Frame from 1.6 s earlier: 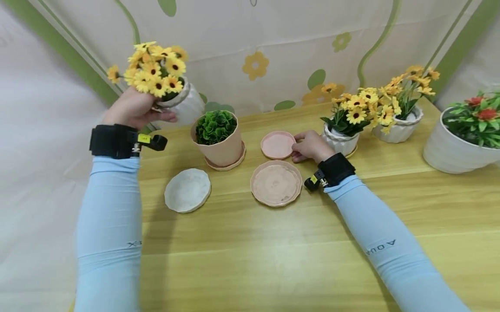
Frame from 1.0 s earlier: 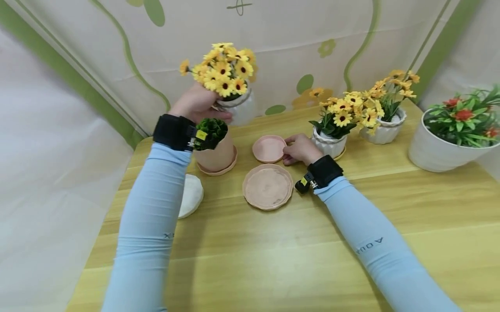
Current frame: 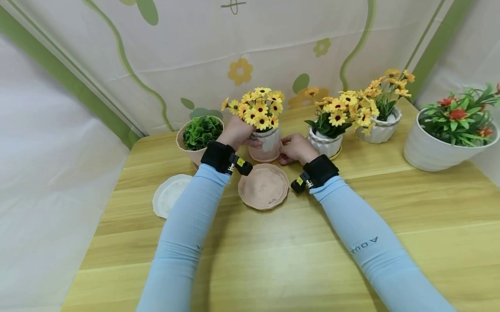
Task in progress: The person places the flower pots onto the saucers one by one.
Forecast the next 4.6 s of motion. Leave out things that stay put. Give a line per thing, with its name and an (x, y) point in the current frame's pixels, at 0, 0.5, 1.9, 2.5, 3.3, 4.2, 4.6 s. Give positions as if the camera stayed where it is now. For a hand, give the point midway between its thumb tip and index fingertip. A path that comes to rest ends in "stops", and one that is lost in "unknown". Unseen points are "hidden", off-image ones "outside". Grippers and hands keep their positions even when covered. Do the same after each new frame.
left hand: (261, 116) (259, 125) (258, 130) (253, 139) (185, 159) (151, 179) (157, 182)

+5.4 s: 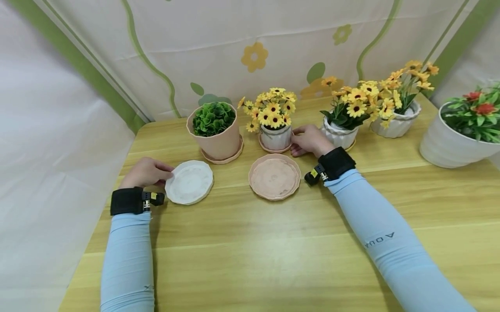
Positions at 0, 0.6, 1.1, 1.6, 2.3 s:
white scalloped saucer: (189, 182) (208, 183) (217, 189) stops
left hand: (171, 174) (189, 174) (200, 179) stops

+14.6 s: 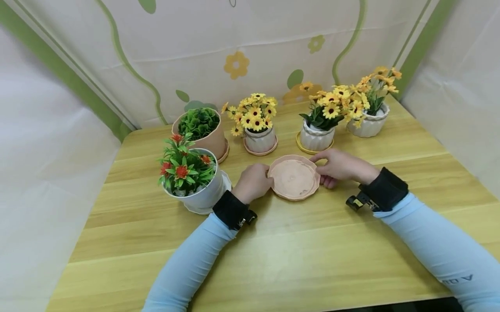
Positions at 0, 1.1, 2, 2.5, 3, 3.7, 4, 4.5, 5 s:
twine-tied white pot of orange-yellow daisies: (370, 109) (370, 110) (372, 113) (372, 114) (372, 113) (378, 114) (390, 101) (406, 88) (391, 95)
right hand: (316, 166) (383, 109) (387, 119) (385, 113) (387, 117) (391, 121) (403, 110) (427, 100) (414, 101)

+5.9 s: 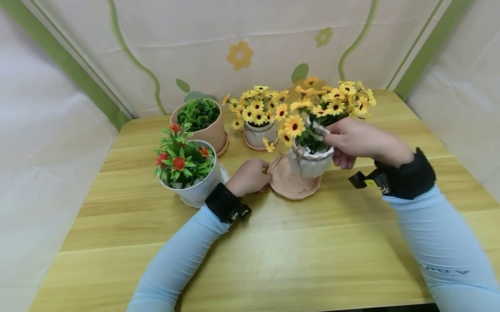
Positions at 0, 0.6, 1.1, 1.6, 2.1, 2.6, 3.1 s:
twine-tied white pot of orange-yellow daisies: (309, 145) (297, 157) (294, 162) stops
left hand: (274, 174) (273, 173) (273, 173) (273, 174) (275, 173) (273, 176) (264, 165)
right hand: (329, 146) (313, 155) (311, 158) (309, 159) (308, 156) (309, 152) (340, 119)

